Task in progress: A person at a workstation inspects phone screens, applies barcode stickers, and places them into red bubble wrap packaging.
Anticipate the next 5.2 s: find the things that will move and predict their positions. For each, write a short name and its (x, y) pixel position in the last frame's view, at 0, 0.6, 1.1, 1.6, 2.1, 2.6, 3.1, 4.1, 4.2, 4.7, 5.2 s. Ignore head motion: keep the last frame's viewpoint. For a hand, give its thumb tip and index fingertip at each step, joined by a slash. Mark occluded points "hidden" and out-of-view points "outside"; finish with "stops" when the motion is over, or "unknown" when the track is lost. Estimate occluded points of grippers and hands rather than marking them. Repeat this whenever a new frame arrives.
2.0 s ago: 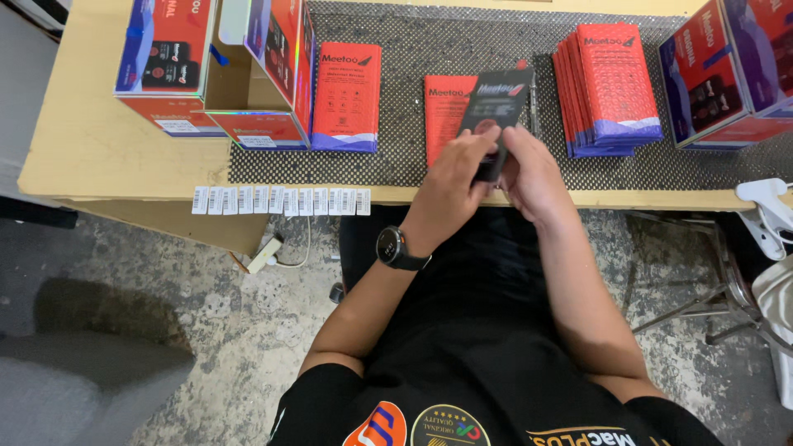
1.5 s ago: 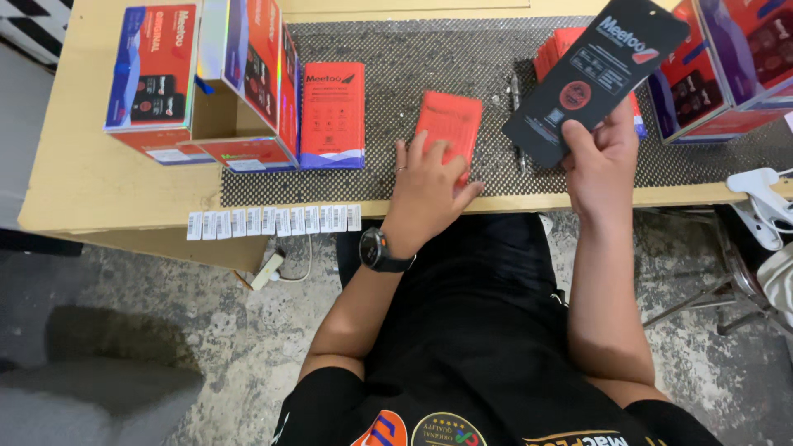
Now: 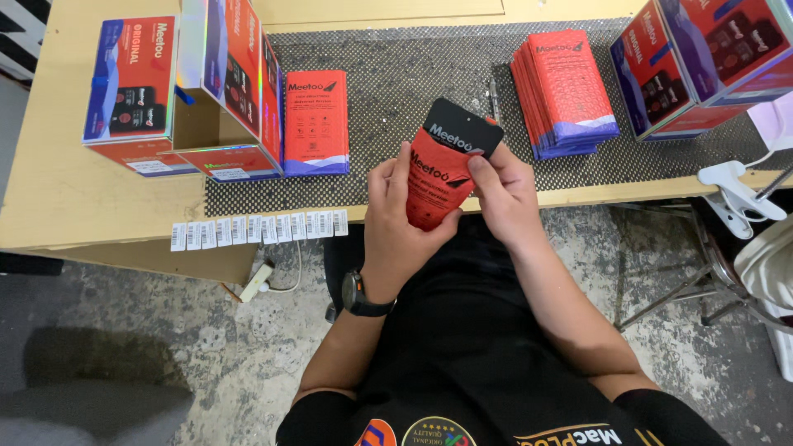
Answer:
red bubble wrap pouch: (436, 183) (491, 152) (610, 34) (583, 37) (567, 39) (575, 34) (568, 35) (561, 50) (576, 21) (580, 20) (586, 32)
left hand: (457, 212)/(405, 142) (509, 196)/(445, 110) (573, 165)/(569, 98) (567, 148)/(567, 96) (564, 145)/(563, 91) (565, 138)/(562, 78) (577, 151)/(579, 89) (552, 125)/(556, 107) (567, 107)/(563, 78) (566, 110)/(562, 50) (565, 122)/(569, 64)
right hand: (471, 153)/(456, 136) (462, 241)/(467, 211) (613, 109)/(639, 59) (595, 107)/(608, 79) (601, 116)/(603, 89) (599, 124)/(605, 92) (608, 134)/(608, 105) (614, 104)/(556, 123) (627, 100)/(620, 85) (632, 90)/(630, 69) (617, 113)/(623, 82)

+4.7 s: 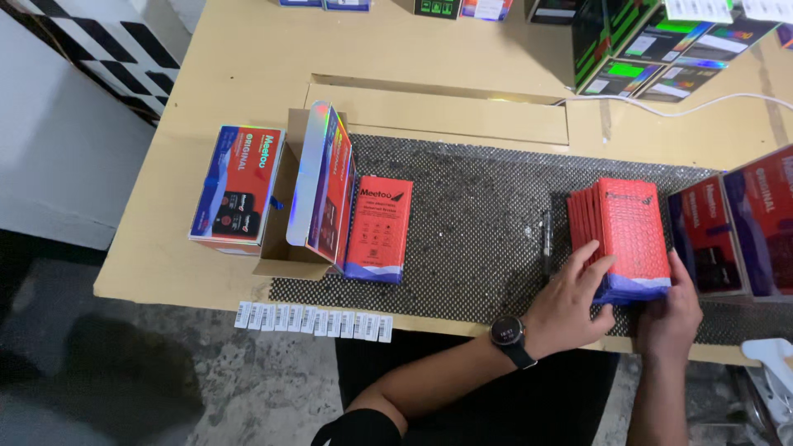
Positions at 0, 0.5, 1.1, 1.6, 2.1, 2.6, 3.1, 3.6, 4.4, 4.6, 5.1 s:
red bubble wrap pouch: (633, 235) (635, 245) stops
red bubble wrap pouch: (379, 228) (379, 228) (379, 228) (383, 227) (424, 243) (571, 364) (564, 357) (511, 330) (466, 255) (469, 262) (469, 262)
phone screen: hidden hidden hidden hidden hidden hidden hidden (649, 331) (651, 344) (627, 369) (554, 293)
left hand: (606, 307)/(612, 256) (603, 317)/(616, 271) (599, 307)/(610, 272) (430, 258)/(407, 230) (439, 276)/(421, 233) (543, 384)/(587, 350) (537, 378)/(587, 355) (504, 359)/(516, 313) (480, 302)/(479, 267) (542, 348)/(561, 324) (534, 340)/(551, 314)
right hand: (673, 283)/(674, 255) (655, 298)/(666, 268) (655, 295)/(666, 261) (658, 301)/(689, 265) (684, 344)/(694, 327) (629, 353)/(608, 351) (619, 365)/(602, 354) (707, 365)/(702, 360) (713, 375)/(705, 387) (703, 365)/(692, 376) (657, 324)/(655, 311)

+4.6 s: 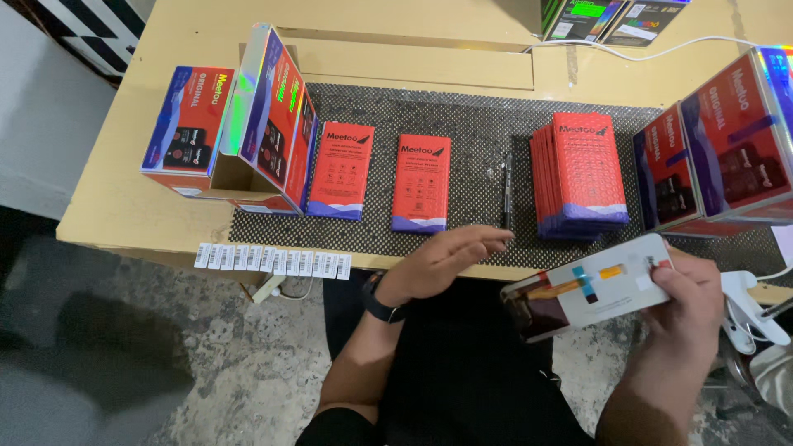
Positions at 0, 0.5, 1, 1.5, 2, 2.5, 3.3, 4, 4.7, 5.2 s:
phone screen: (587, 287) (496, 196) (491, 192) (495, 195) (504, 197) (497, 193) (493, 193) (483, 190) (464, 181) (424, 163)
left hand: (484, 248)/(510, 233) (478, 244)/(497, 221) (473, 241)/(489, 209) (478, 245)/(496, 217) (489, 252)/(504, 222) (487, 252)/(501, 221) (484, 240)/(498, 221) (475, 238)/(486, 223) (473, 220)/(461, 177) (446, 235)/(438, 181)
right hand: (658, 272)/(650, 288) (597, 218)/(596, 206) (503, 226)/(507, 201) (509, 224)/(508, 211) (516, 219)/(520, 205) (503, 218)/(508, 205) (498, 201)/(504, 201) (482, 208)/(488, 208) (482, 196)/(488, 197) (502, 295)/(507, 284)

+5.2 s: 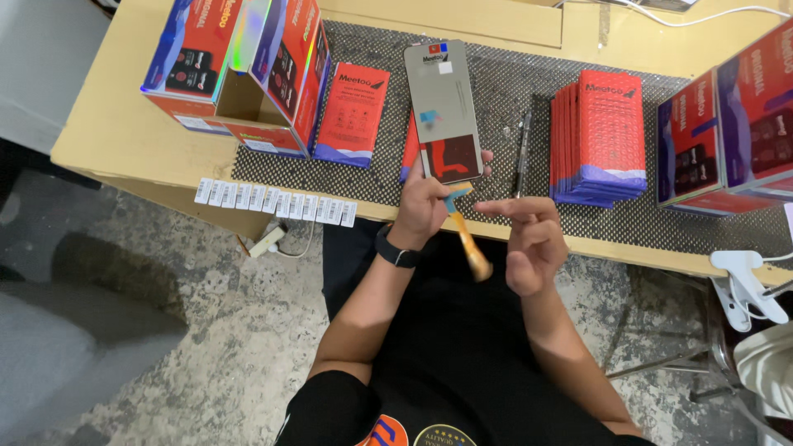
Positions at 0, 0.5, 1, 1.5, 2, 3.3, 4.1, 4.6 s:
phone screen: (444, 111) (457, 119) (463, 120) (466, 120) (446, 115) (468, 125) (486, 131) (492, 135)
left hand: (458, 190)/(456, 132) (457, 183)/(457, 136) (463, 163)/(469, 136) (452, 165)/(458, 136) (445, 160)/(448, 131) (454, 182)/(466, 152) (474, 190)/(485, 148) (477, 193)/(493, 152)
right hand: (512, 253)/(517, 244) (463, 185)/(467, 198) (475, 184)/(474, 195) (458, 207)/(459, 205) (472, 261)/(473, 249) (489, 198)/(481, 185) (494, 161)/(513, 151) (494, 152)/(496, 147)

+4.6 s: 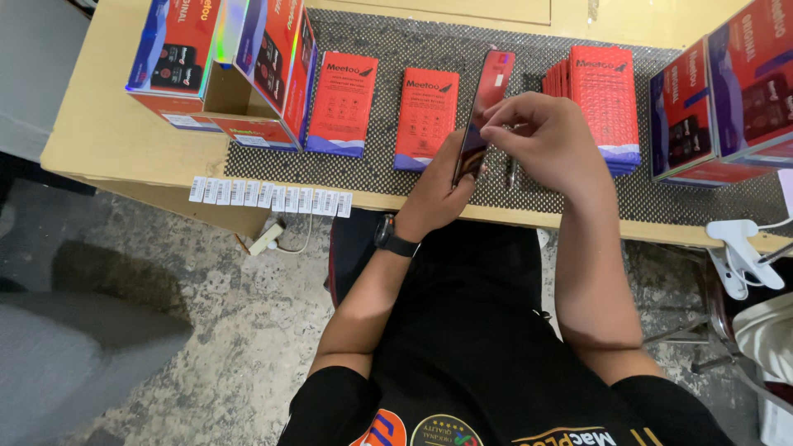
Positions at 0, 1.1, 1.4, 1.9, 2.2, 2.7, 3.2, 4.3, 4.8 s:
phone screen: (483, 118) (456, 102) (437, 102) (439, 104) (471, 145) (493, 155) (472, 130) (429, 215) (474, 148)
left hand: (471, 177)/(486, 134) (449, 153)/(456, 142) (435, 149)/(438, 127) (456, 163)/(445, 112) (464, 208)/(471, 155) (471, 213)/(480, 147) (492, 206)/(492, 147) (411, 167)/(417, 151) (430, 200)/(460, 183)
right hand: (486, 134)/(488, 129) (477, 99)/(497, 75) (434, 180)/(479, 98) (464, 172)/(469, 157) (491, 128)/(482, 112) (546, 106)/(513, 71) (475, 137)/(475, 99) (429, 208)/(410, 157) (487, 146)/(493, 107)

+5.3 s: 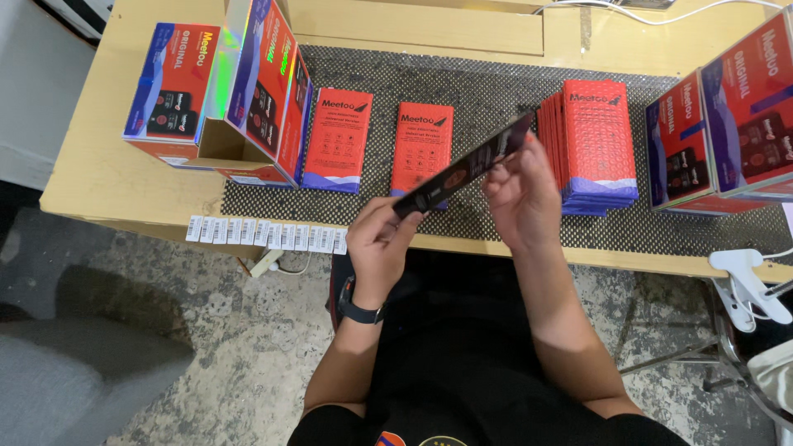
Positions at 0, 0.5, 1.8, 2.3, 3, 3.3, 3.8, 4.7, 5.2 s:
phone screen: (465, 165) (477, 150) (465, 205) (469, 204) (481, 232) (482, 237) (489, 226) (502, 224) (489, 226)
printed protective film: (465, 166) (477, 150) (467, 272) (468, 267) (481, 233) (482, 237) (488, 220) (519, 191) (507, 205)
left hand: (419, 211)/(416, 204) (452, 221)/(450, 204) (402, 240)/(404, 200) (406, 231)/(406, 195) (407, 241)/(416, 210) (406, 243)/(417, 213) (415, 207)/(421, 215) (437, 197)/(435, 219) (429, 190)/(419, 214)
right hand: (525, 154)/(517, 131) (541, 101)/(549, 99) (549, 273)/(544, 271) (550, 271)/(545, 267) (560, 257)/(561, 245) (556, 270)/(558, 261) (575, 213)/(579, 215) (621, 166)/(627, 175) (608, 215)/(616, 216)

